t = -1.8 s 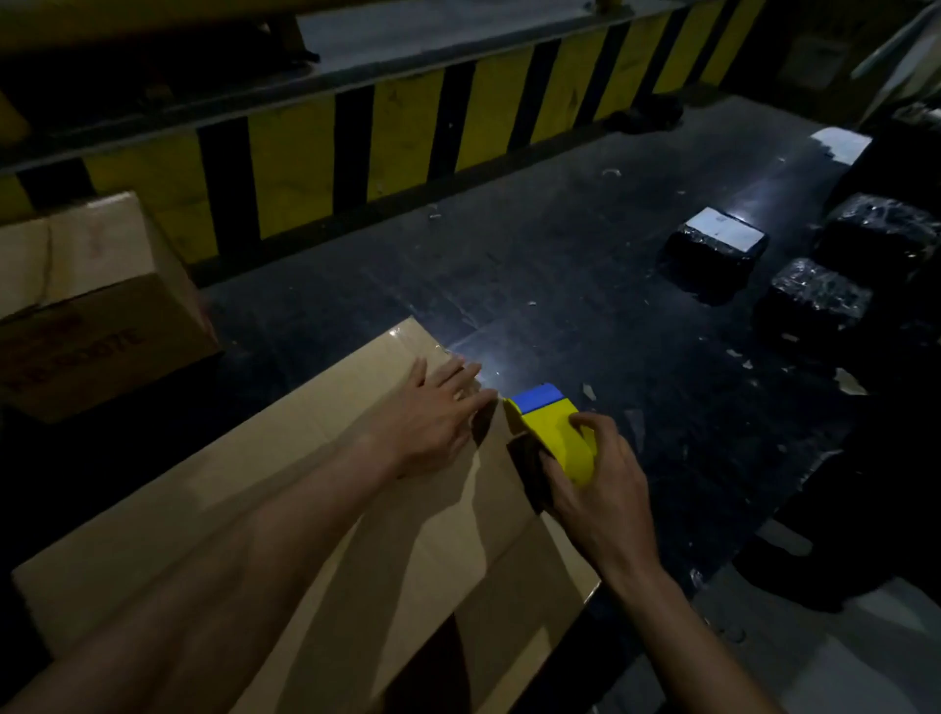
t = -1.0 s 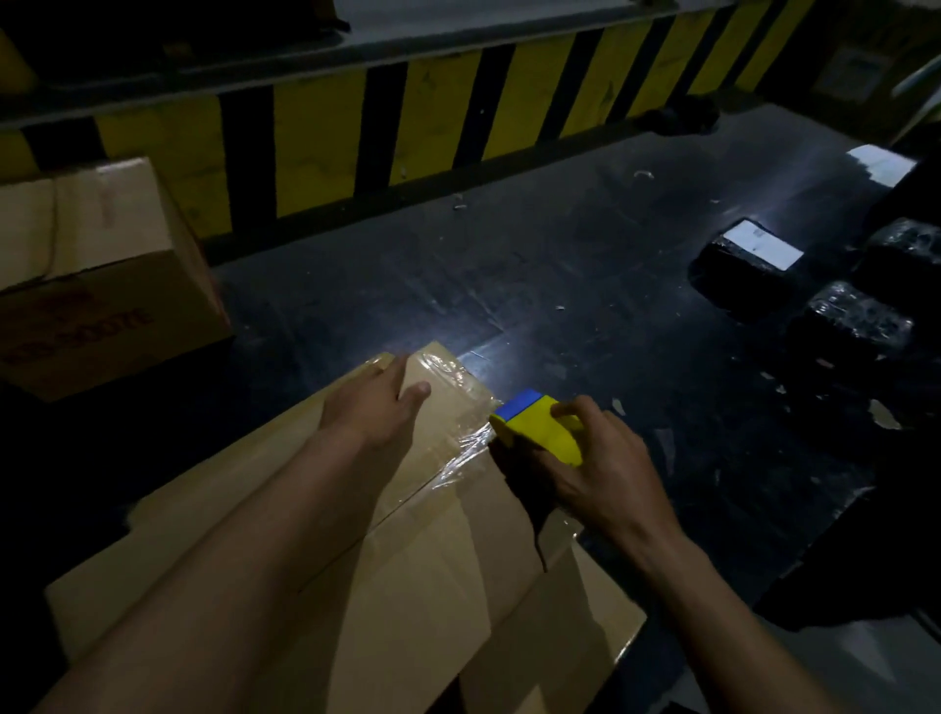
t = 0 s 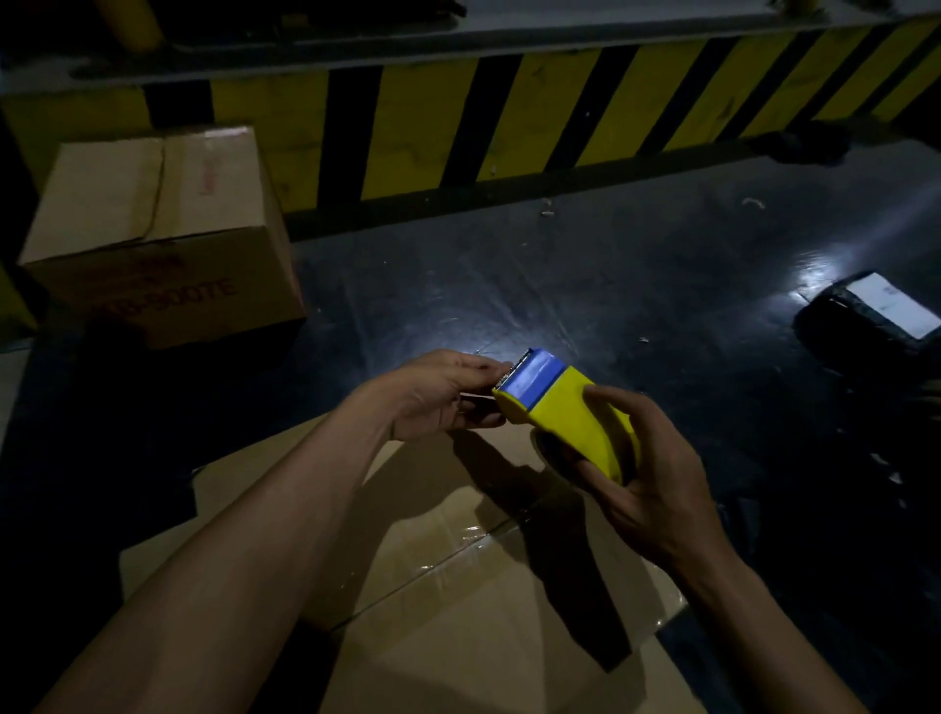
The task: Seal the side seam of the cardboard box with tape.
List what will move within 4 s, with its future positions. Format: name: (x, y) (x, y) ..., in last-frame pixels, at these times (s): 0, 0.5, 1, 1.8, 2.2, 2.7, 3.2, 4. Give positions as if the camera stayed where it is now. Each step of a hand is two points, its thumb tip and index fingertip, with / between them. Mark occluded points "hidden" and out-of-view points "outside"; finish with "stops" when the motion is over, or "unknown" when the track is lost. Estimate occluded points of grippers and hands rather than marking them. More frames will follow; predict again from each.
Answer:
Glodway cardboard box with green stripe: (419, 589) (419, 589) (419, 589) (419, 589) (419, 589) (419, 589) (427, 565) (440, 562)
yellow and blue tape dispenser: (568, 414) (575, 439) (577, 444) (564, 419) (553, 416) (548, 416) (547, 417) (583, 465)
left hand: (508, 375)/(519, 385) (513, 395)/(526, 407) (508, 377)/(509, 384) (510, 362)/(510, 364) (509, 367)/(506, 374) (510, 362)/(508, 364) (521, 372)/(519, 364) (522, 367)/(515, 374)
right hand: (566, 462)/(590, 393) (573, 488)/(595, 416) (568, 494)/(581, 416) (555, 438)/(562, 400) (546, 429)/(552, 409) (541, 427)/(548, 401) (537, 429)/(548, 403) (577, 478)/(599, 456)

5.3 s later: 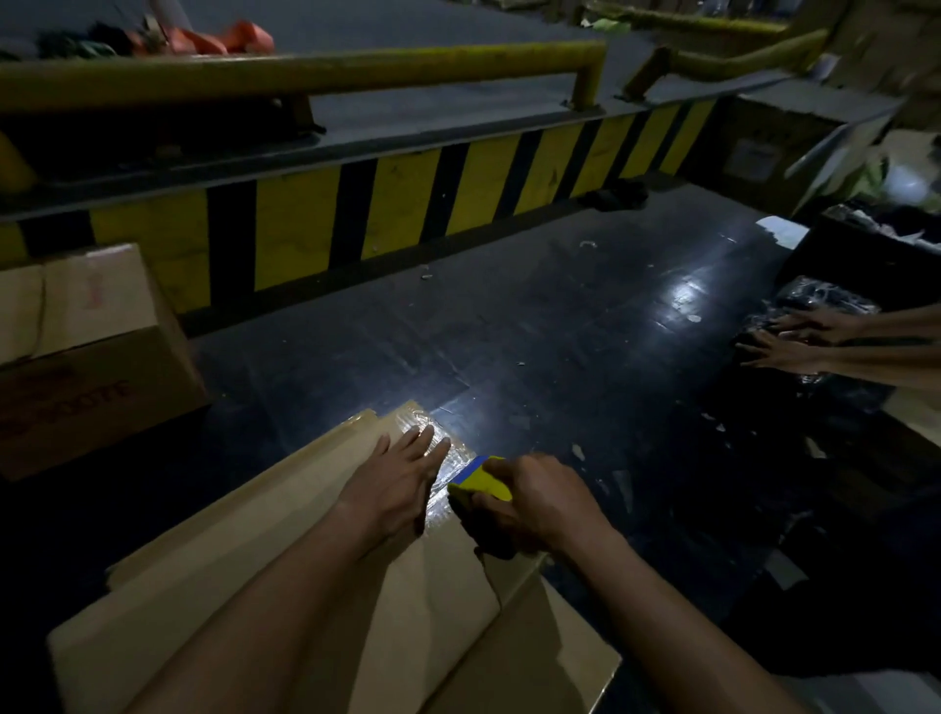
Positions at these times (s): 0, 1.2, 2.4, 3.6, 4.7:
Glodway cardboard box with green stripe: (338, 589) (333, 601) (330, 625) (395, 618) (415, 567)
yellow and blue tape dispenser: (482, 489) (551, 538) (607, 632) (230, 693) (162, 636)
left hand: (429, 481)/(445, 432) (497, 524)/(504, 483) (526, 541)/(531, 495) outside (134, 593)/(157, 586)
right hand: (469, 492)/(488, 464) (548, 555)/(553, 501) (589, 622)/(599, 614) outside/(233, 624) (160, 666)/(158, 574)

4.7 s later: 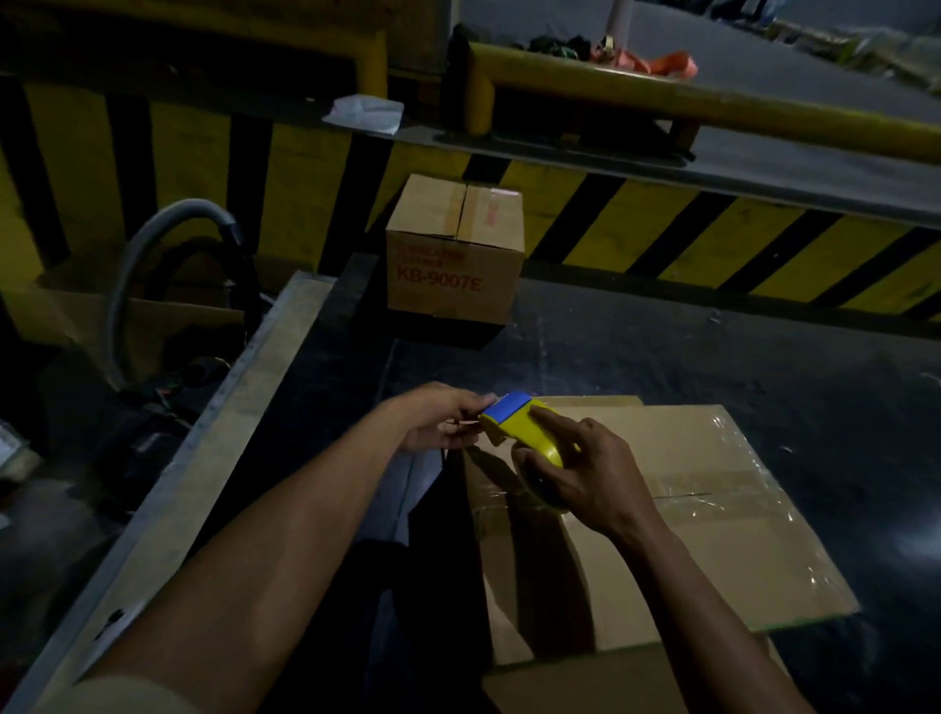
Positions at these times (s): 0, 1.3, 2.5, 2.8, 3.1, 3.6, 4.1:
yellow and blue tape dispenser: (526, 434) (505, 462) (499, 458) stops
left hand: (495, 403)/(496, 409) (475, 394)/(472, 396) (477, 395)/(472, 399) (475, 399)/(469, 401) (473, 405)/(469, 407) (484, 408)/(465, 410) (484, 409)/(482, 406)
right hand: (524, 449)/(537, 398) (490, 464)/(513, 430) (485, 461)/(510, 445) (479, 467)/(506, 448) (478, 465)/(501, 464) (477, 465)/(499, 464) (477, 463)/(499, 453)

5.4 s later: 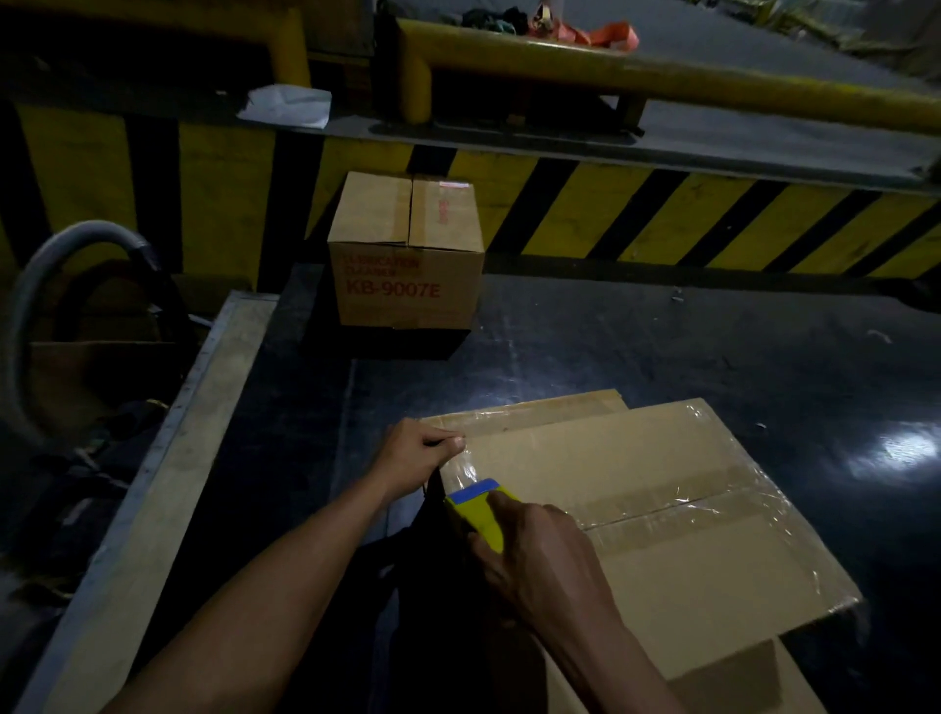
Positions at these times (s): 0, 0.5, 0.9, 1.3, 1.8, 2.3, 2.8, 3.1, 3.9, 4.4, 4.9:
Glodway cardboard box with green stripe: (640, 545) (638, 564) (654, 578) (675, 600) (652, 622) (625, 634) (622, 639) (624, 639) (627, 651) (631, 668) (639, 670)
yellow and blue tape dispenser: (482, 515) (492, 538) (500, 566) (509, 580) (519, 612) (522, 654) (539, 658) (534, 666) (534, 678) outside outside
left hand: (461, 446)/(461, 439) (477, 479)/(460, 434) (479, 481)/(474, 447) (475, 500)/(478, 460) (501, 521)/(486, 461) (509, 525)/(486, 462) (505, 514)/(487, 460) (507, 520)/(489, 459) (519, 556)/(489, 464) (523, 551)/(496, 467) (532, 583)/(501, 499)
right hand: (466, 524)/(491, 499) (481, 549)/(500, 528) (489, 575)/(511, 554) (497, 597)/(516, 571) (507, 633)/(526, 586) (519, 677)/(538, 597) (540, 674)/(548, 593) (529, 692)/(545, 638) (524, 711)/(545, 625) outside/(559, 657) outside/(575, 691)

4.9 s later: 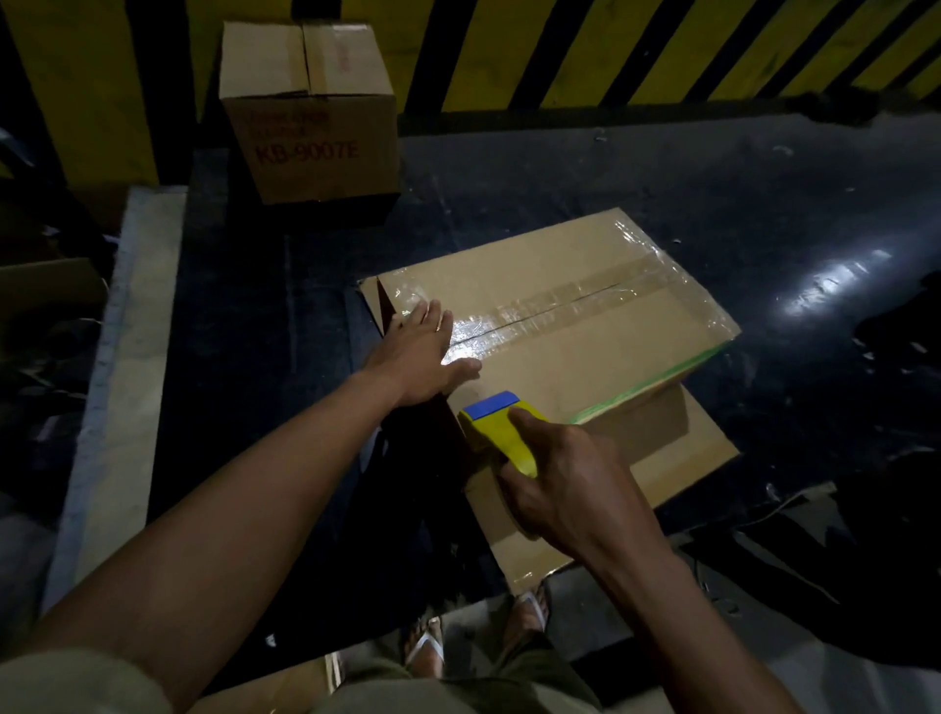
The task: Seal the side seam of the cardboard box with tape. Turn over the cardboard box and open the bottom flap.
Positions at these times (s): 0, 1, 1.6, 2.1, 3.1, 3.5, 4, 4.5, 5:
Glodway cardboard box with green stripe: (551, 361) (555, 359) (556, 363) (554, 371) (585, 345) (608, 346) (615, 348) (601, 354) (576, 350)
yellow and blue tape dispenser: (503, 433) (533, 488) (535, 515) (525, 524) (810, 392) (779, 381) (797, 366) (827, 364) (827, 364)
left hand: (477, 360)/(444, 309) (512, 392)/(473, 325) (526, 416)/(486, 343) (526, 417)/(486, 341) (732, 334)/(714, 301) (730, 342)/(717, 300) (729, 352)/(715, 310) (610, 323)/(581, 293) (510, 338)/(404, 340)
right hand: (505, 462)/(509, 395) (524, 525)/(537, 447) (519, 544)/(537, 463) (513, 526)/(512, 497) (792, 394)/(802, 396) (767, 389)/(768, 391) (751, 397)/(780, 358) (712, 303)/(719, 283) (672, 317)/(672, 317)

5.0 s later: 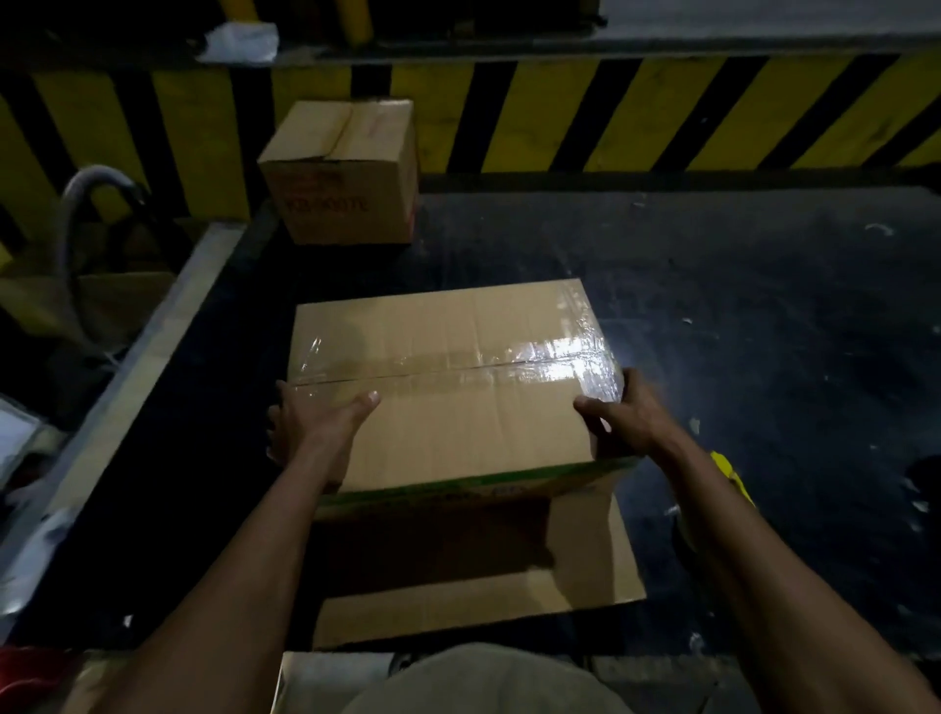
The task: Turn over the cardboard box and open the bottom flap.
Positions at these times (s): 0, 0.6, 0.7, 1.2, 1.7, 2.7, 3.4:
Glodway cardboard box with green stripe: (456, 420) (434, 270) (431, 257) (402, 231) (415, 205) (433, 297) (433, 312)
left hand: (379, 394)/(284, 379) (279, 262)/(194, 226) (270, 277)/(208, 226) (182, 200)/(222, 207) (266, 268)/(241, 227) (250, 313)/(243, 304) (339, 390)/(302, 345)
right hand: (573, 404)/(599, 404) (595, 274)/(637, 216) (589, 272)/(641, 207) (625, 190)/(598, 202) (576, 270)/(618, 166) (579, 310)/(607, 265) (557, 413)/(578, 353)

